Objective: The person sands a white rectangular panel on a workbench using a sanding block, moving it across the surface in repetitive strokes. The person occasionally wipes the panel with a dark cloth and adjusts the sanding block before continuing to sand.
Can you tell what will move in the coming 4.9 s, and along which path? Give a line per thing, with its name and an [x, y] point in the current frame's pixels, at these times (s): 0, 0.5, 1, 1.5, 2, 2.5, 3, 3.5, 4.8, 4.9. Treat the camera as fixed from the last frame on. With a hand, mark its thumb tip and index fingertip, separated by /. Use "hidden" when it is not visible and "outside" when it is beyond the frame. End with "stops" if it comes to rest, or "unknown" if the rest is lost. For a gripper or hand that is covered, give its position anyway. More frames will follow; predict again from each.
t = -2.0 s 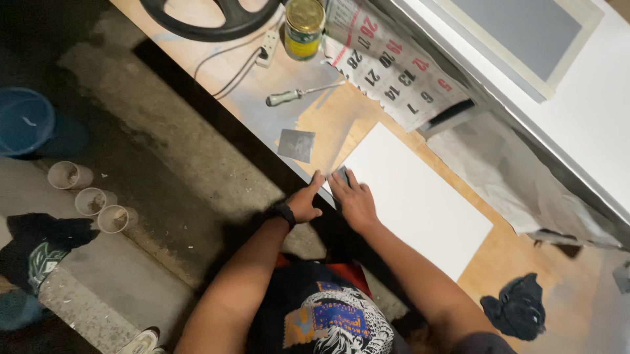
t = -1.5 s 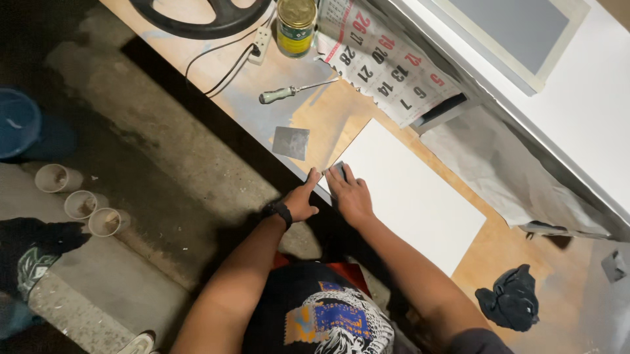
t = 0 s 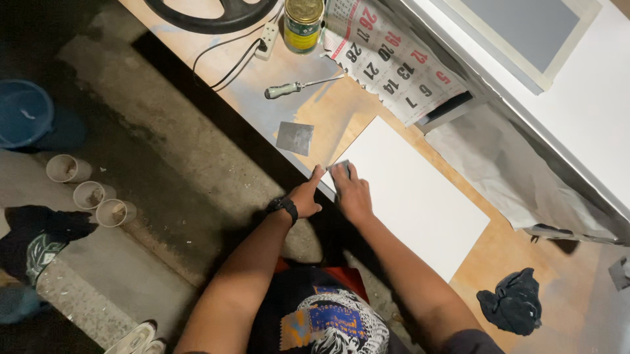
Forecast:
gray sanding block: [343, 169] [343, 165] [344, 164] [346, 187] [343, 168] [343, 165] [336, 161] [337, 160] [362, 197] [365, 205]
right hand: [341, 190]/[333, 170] [344, 188]/[335, 169] [347, 186]/[336, 166] [352, 206]/[338, 188] [344, 188]/[334, 167] [344, 189]/[334, 169] [338, 183]/[328, 164] [337, 184]/[329, 160] [361, 216]/[350, 196] [368, 225]/[354, 204]

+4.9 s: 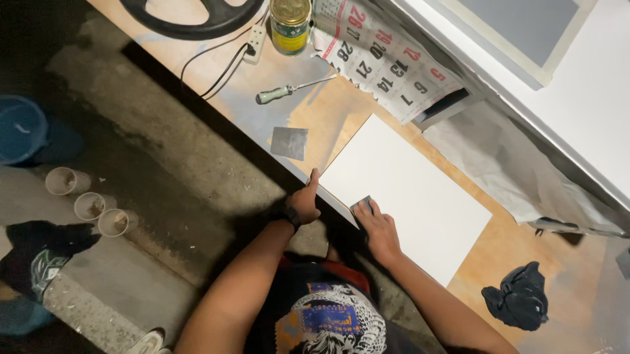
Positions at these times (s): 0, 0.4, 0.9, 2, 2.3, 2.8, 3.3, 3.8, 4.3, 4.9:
gray sanding block: [362, 206] [357, 197] [358, 202] [365, 208] [351, 157] [364, 200] [354, 159] [353, 146] [359, 166] [363, 168]
right hand: [366, 226]/[352, 206] [359, 216]/[346, 197] [362, 220]/[347, 203] [365, 223]/[353, 203] [350, 175]/[340, 158] [367, 216]/[355, 197] [354, 177]/[346, 156] [353, 164]/[343, 148] [356, 179]/[346, 164] [360, 181]/[352, 164]

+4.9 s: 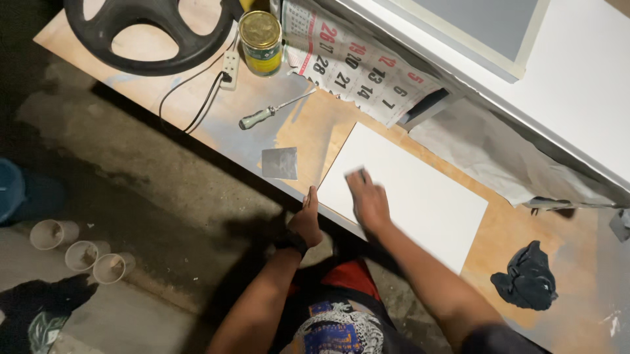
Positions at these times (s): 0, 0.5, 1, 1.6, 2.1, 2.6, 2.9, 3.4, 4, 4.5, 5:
gray sanding block: [356, 178] [364, 205] [362, 206] [353, 222] [375, 265] [388, 298] [411, 302] [408, 280] [405, 269] [306, 256] [288, 269]
dark cloth: [526, 278] [526, 278] [526, 278] [526, 278] [526, 278] [526, 278] [526, 278] [521, 267] [501, 253] [394, 193] [324, 218]
left hand: [309, 228]/[311, 188] [307, 232]/[312, 190] [313, 232]/[313, 190] [315, 234]/[314, 189] [361, 260]/[358, 237] [388, 265]/[381, 275] [418, 293]/[409, 269] [409, 259]/[410, 252] [406, 259]/[402, 248] [301, 244]/[294, 238] [278, 252]/[275, 247]
right hand: [355, 191]/[345, 176] [362, 221]/[354, 200] [362, 223]/[352, 201] [358, 240]/[346, 216] [389, 265]/[386, 260] [398, 299]/[399, 288] [416, 303]/[421, 293] [536, 276]/[566, 277] [541, 257]/[556, 248] [398, 210]/[405, 197] [338, 222]/[342, 207]

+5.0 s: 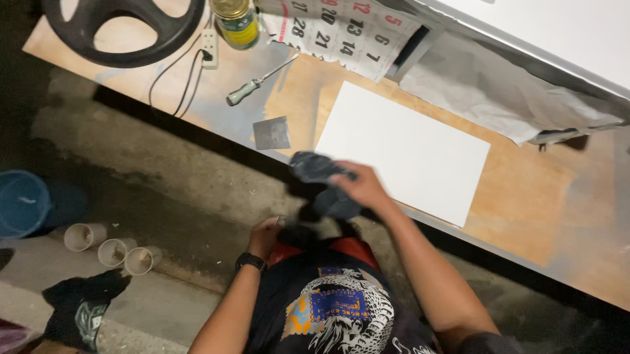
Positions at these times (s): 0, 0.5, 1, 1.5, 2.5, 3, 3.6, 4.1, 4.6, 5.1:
gray sanding block: [296, 234] [323, 225] [334, 229] [331, 224] [319, 228] [326, 219] [324, 220] [380, 224] [464, 232] [464, 222]
dark cloth: [324, 181] [439, 152] [309, 176] [434, 137] [327, 131] [316, 175] [329, 152] [462, 215] [554, 216] [562, 204]
left hand: [284, 219]/[282, 216] [317, 207]/[314, 203] [328, 216]/[327, 211] [325, 208]/[321, 205] [310, 209]/[307, 207] [318, 203]/[322, 194] [320, 199]/[322, 198] [371, 205]/[373, 202] [448, 221]/[451, 213] [449, 211]/[451, 205]
right hand: [332, 177]/[335, 163] [429, 150]/[446, 137] [322, 176]/[313, 162] [426, 135]/[443, 120] [333, 145]/[323, 134] [317, 171]/[314, 159] [336, 140]/[343, 122] [500, 210]/[505, 208] [629, 222]/[623, 220] [480, 214]/[471, 207]

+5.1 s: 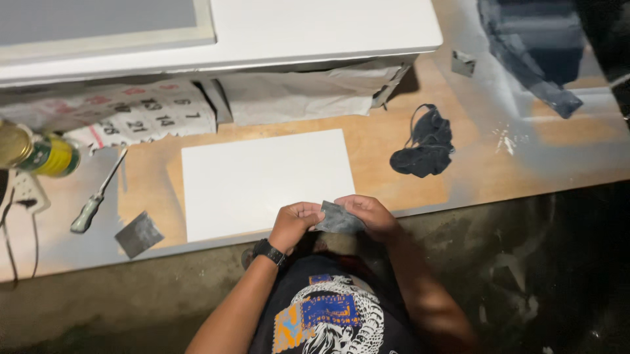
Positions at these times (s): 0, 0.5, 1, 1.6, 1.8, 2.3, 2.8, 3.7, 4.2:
gray sanding block: [339, 218] [321, 212] [315, 218] [309, 216] [300, 218] [286, 209] [265, 197] [249, 182] [252, 191]
left hand: [320, 216]/[321, 210] [303, 217]/[305, 214] [292, 217]/[293, 217] [274, 214]/[281, 214] [282, 212]/[279, 206] [273, 216]/[271, 221] [258, 216]/[255, 224] [233, 236]/[213, 207] [233, 229]/[211, 204]
right hand: [345, 204]/[339, 200] [326, 202]/[325, 199] [319, 206]/[315, 206] [307, 207]/[298, 203] [297, 211]/[291, 207] [283, 223]/[285, 220] [265, 210]/[260, 207] [246, 193]/[238, 181] [251, 201]/[240, 188]

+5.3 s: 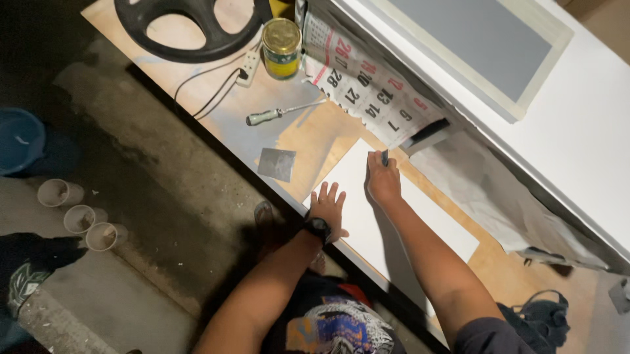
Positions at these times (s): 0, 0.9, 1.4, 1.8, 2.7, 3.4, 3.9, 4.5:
gray sanding block: [380, 158] [391, 206] [381, 180] [374, 152] [378, 192] [374, 186] [374, 189] [372, 180]
right hand: [377, 178]/[369, 159] [391, 219]/[381, 198] [381, 197]/[371, 178] [375, 171]/[363, 154] [379, 209]/[368, 190] [375, 202]/[365, 184] [373, 202]/[364, 184] [371, 192]/[362, 177]

